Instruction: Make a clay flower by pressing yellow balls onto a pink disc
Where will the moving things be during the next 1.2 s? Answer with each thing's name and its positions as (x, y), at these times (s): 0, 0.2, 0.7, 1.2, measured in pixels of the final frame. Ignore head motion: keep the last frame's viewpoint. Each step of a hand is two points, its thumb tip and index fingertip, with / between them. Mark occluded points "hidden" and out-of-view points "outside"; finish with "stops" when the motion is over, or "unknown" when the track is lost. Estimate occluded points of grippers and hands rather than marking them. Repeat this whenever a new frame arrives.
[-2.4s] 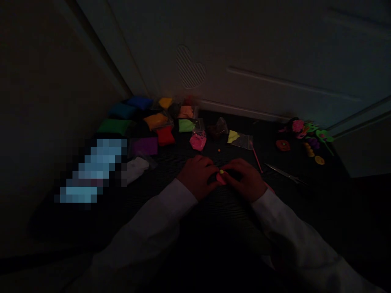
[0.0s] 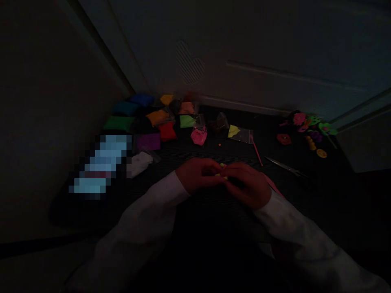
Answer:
yellow clay ball: hidden hidden (262, 243) (253, 201)
yellow clay scrap: (218, 175) (226, 181) (205, 174) (202, 175)
left hand: (224, 181)/(225, 175) (226, 184)/(225, 181) (209, 177)/(205, 170) (203, 176)/(203, 170)
right hand: (227, 184)/(220, 176) (227, 187)/(222, 179) (265, 248)/(259, 238) (245, 205)/(251, 200)

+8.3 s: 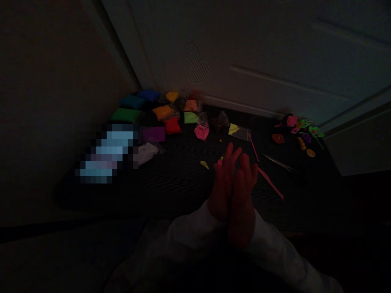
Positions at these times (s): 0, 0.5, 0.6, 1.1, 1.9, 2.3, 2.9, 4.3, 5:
yellow clay ball: hidden (228, 187) (226, 187) (227, 188) (229, 157) (227, 158) (227, 159) (226, 159) (230, 160)
left hand: (213, 161)/(231, 144) (219, 162)/(244, 165) (216, 161)/(243, 164) (213, 158)/(246, 162) (223, 161)/(222, 154) (223, 161)/(223, 159) (223, 161)/(223, 159) (213, 160)/(215, 154) (226, 162)/(225, 156)

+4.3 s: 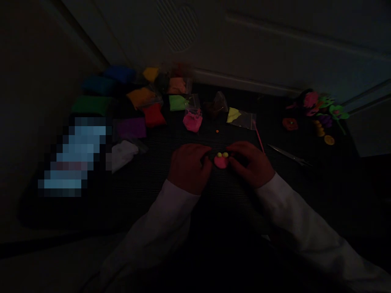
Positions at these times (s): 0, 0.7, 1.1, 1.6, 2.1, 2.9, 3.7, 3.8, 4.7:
pink clay disc: (221, 162) (222, 157) (228, 154) (222, 160) (223, 161) hidden (220, 165) stops
small yellow clay ball: (219, 155) (225, 160) (229, 160) (227, 158) (220, 154) hidden (219, 160) stops
yellow clay ball: (225, 155) (230, 158) (235, 159) (244, 150) (241, 152) (224, 162) (208, 152) (195, 142) (186, 140)
left hand: (209, 158)/(212, 149) (224, 161)/(224, 154) (225, 164)/(231, 154) (228, 163)/(229, 151) (223, 158)/(220, 143) (225, 163)/(222, 156) (207, 151)/(204, 146) (193, 141)/(191, 137) (190, 145)/(186, 135)
right hand: (230, 161)/(226, 150) (230, 165)/(227, 152) (235, 166)/(233, 154) (244, 159)/(240, 145) (241, 161)/(242, 145) (227, 171)/(225, 159) (255, 206)/(248, 204) (235, 183)/(226, 179) (204, 171)/(202, 168)

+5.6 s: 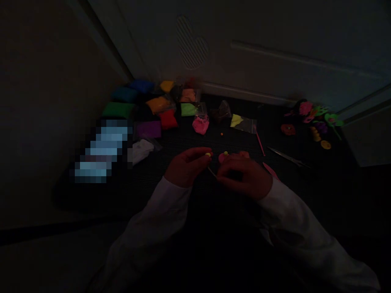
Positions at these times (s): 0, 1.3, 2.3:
yellow clay ball: (208, 155) (209, 156) (221, 166)
left hand: (212, 157)/(209, 151) (213, 157)/(210, 151) (221, 169)/(217, 154)
right hand: (218, 180)/(218, 179) (206, 208)/(203, 208) (219, 169)/(211, 161)

